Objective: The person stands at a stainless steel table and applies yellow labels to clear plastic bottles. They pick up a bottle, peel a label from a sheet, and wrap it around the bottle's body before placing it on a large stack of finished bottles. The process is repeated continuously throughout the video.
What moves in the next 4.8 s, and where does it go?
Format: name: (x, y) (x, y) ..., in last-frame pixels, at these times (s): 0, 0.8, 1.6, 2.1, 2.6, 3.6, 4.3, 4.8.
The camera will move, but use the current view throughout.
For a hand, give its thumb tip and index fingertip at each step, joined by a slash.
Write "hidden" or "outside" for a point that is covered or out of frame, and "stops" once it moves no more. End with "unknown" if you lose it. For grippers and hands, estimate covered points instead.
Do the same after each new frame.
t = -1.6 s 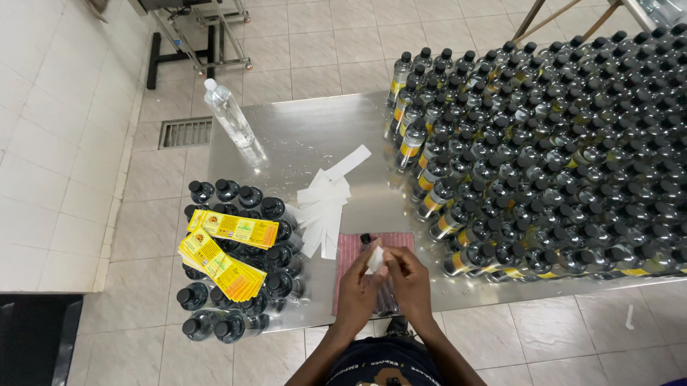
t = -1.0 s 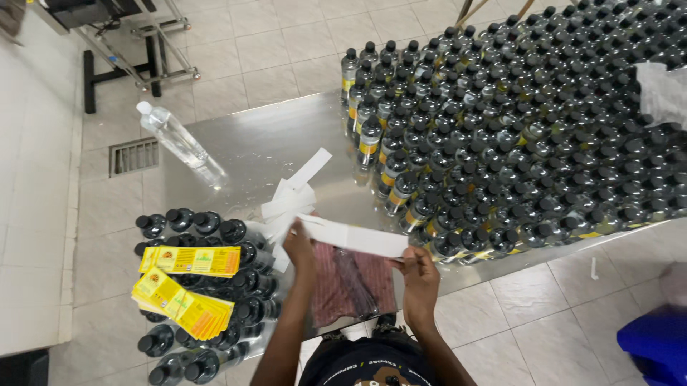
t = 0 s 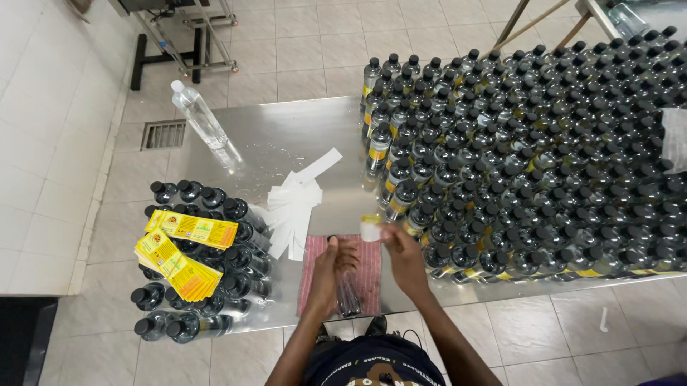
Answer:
yellow bottle label: (371, 227) (345, 276) (343, 272) (343, 274) (343, 274) (343, 275) (344, 275) (333, 279)
left hand: (332, 239)/(354, 243) (339, 277)/(338, 285) (334, 275)/(336, 285) (333, 277)/(335, 285) (333, 279)/(334, 287) (334, 277)/(334, 288) (335, 279)/(336, 290) (295, 249)/(306, 231)
right hand: (386, 232)/(378, 226) (360, 285)/(360, 279) (351, 267)/(356, 268) (352, 269)/(356, 268) (351, 269)/(355, 269) (351, 269)/(355, 270) (336, 295)/(377, 270) (355, 303)/(364, 264)

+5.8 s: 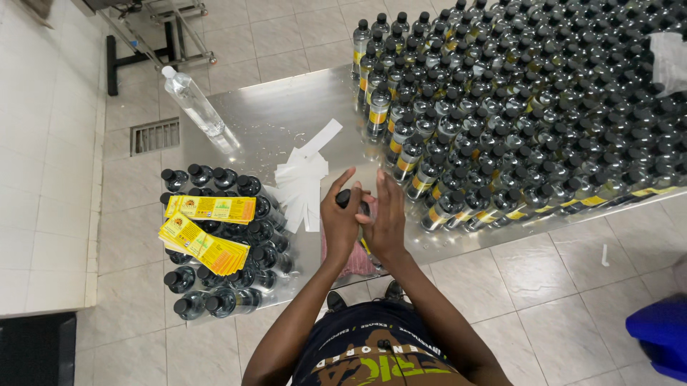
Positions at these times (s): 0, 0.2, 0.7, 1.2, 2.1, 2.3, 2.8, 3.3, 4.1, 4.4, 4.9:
clear bottle with black cap: (362, 218) (355, 214) (349, 222) (355, 234) (363, 211) (375, 207) (374, 154) (383, 130) stops
clear bottle with black cap: (254, 191) (254, 191) (254, 191) (254, 191) (254, 191) (254, 191) (254, 191) (254, 191) (254, 190) (256, 190) (339, 198)
yellow bottle label: (367, 247) (363, 241) (355, 229) (354, 231) (369, 217) (376, 210) (381, 171) (384, 140) (378, 138) stops
yellow bottle label: (215, 208) (215, 208) (215, 208) (215, 208) (215, 208) (215, 208) (215, 208) (215, 208) (215, 208) (215, 208) (227, 200)
left hand: (360, 185)/(355, 168) (352, 185)/(345, 169) (329, 179)/(322, 164) (331, 202)/(348, 197) (331, 181)/(345, 187) (344, 187)/(358, 181) (385, 154)/(359, 140) (381, 125)/(362, 119) (254, 223)/(242, 208) (259, 221)/(251, 213) (226, 211)/(223, 201)
right hand: (357, 219)/(381, 174) (350, 223)/(379, 180) (350, 249)/(365, 223) (392, 235)/(355, 269) (368, 245)/(382, 213) (378, 235)/(379, 215) (396, 256)/(387, 247) (408, 265)/(405, 253) (270, 200)/(255, 175) (265, 210)/(252, 188) (335, 208)/(350, 204)

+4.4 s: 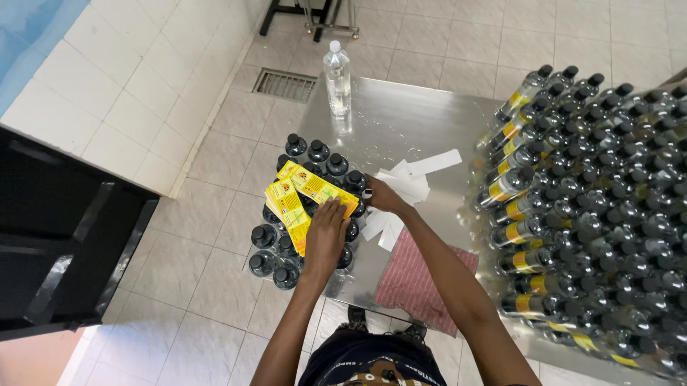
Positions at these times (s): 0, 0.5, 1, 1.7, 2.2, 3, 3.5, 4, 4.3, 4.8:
clear bottle with black cap: (359, 187) (434, 234) (439, 280) stops
yellow bottle label: (323, 189) (343, 193) (429, 236) (457, 256) (479, 290) (450, 287) (441, 280) (438, 284) (434, 267) (451, 298)
white backing strip: hidden hidden (429, 236) (456, 255) (476, 270) (448, 287) (440, 279) (438, 284) (433, 267) (443, 273)
left hand: (349, 218)/(345, 205) (338, 204)/(341, 195) (397, 229)/(397, 213) (447, 255)/(445, 245) (466, 266)/(463, 257) (452, 260)/(445, 245) (448, 272)/(445, 257) (443, 278)/(441, 263) (448, 293)/(452, 266) (440, 266)/(445, 271)
right hand: (354, 204)/(351, 178) (422, 240)/(436, 241) (451, 274)/(459, 268) (455, 266)/(463, 248) (487, 268)/(483, 264) (465, 269)/(465, 258) (473, 266)/(457, 263) (455, 287)/(450, 285) (462, 279)/(457, 273) (461, 283)/(459, 275)

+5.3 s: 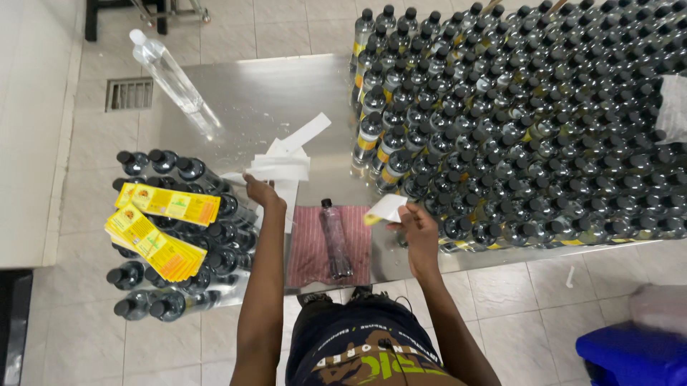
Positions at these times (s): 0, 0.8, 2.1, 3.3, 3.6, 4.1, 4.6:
clear bottle with black cap: (336, 240) (336, 240) (336, 240) (336, 240) (336, 240) (328, 234) (314, 249)
yellow bottle label: (385, 210) (329, 240) (336, 239) (334, 241) (336, 241) (327, 230) (311, 248)
left hand: (249, 174)/(249, 186) (319, 237)/(317, 238) (320, 242)/(322, 247) (320, 242)/(319, 248) (324, 242)/(322, 248) (315, 233)/(318, 239) (282, 198)/(294, 163)
right hand: (401, 209)/(397, 207) (362, 258)/(359, 242) (343, 235)/(346, 237) (342, 234)/(346, 238) (340, 235)/(348, 235) (328, 263)/(363, 230) (341, 275)/(339, 229)

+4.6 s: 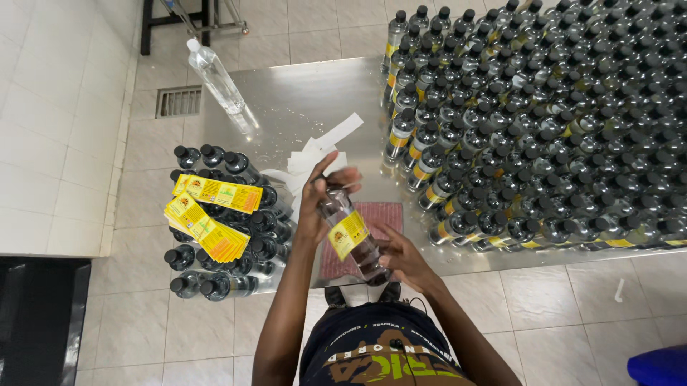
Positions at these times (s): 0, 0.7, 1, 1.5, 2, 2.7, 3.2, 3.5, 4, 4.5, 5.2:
clear bottle with black cap: (352, 233) (373, 217) (372, 207) (371, 216) (374, 241) (358, 220) (387, 198) (394, 164) stops
yellow bottle label: (348, 234) (380, 245) (381, 215) (377, 221) (373, 237) (363, 231) (387, 212) (395, 174) (395, 164) stops
left hand: (322, 183)/(333, 153) (375, 188)/(373, 170) (363, 179)/(357, 161) (349, 174)/(351, 161) (366, 206)/(387, 206) (322, 191)/(342, 197) (394, 210)/(380, 180) (403, 172)/(388, 149) (374, 202)/(361, 189) (298, 303)/(300, 297) (289, 327)/(290, 321)
right hand: (376, 261)/(374, 218) (369, 219)/(402, 171) (365, 226)/(394, 183) (370, 257)/(375, 222) (390, 250)/(366, 257) (358, 258)/(378, 225) (386, 234)/(399, 213) (405, 268)/(404, 257) (413, 283)/(404, 273) (331, 258)/(325, 248) (274, 263)/(275, 238)

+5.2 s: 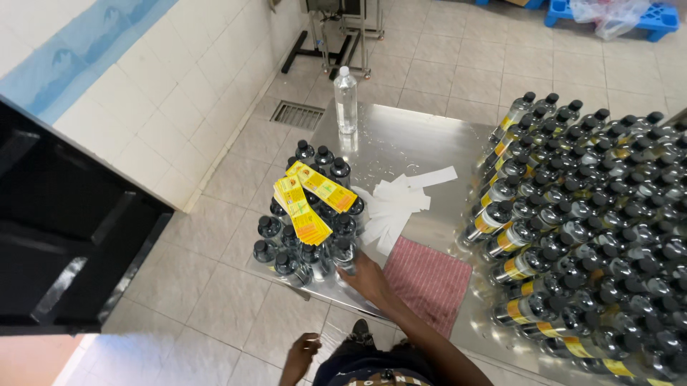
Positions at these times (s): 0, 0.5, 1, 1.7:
clear bottle with black cap: (345, 256) (424, 292) (420, 285) (419, 291)
left hand: (319, 340)/(321, 336) (337, 236)/(343, 232) (344, 214)/(346, 200) (324, 189)/(327, 184)
right hand: (337, 270)/(346, 248) (422, 283)/(424, 289) (414, 279)/(426, 290) (412, 255)/(420, 247)

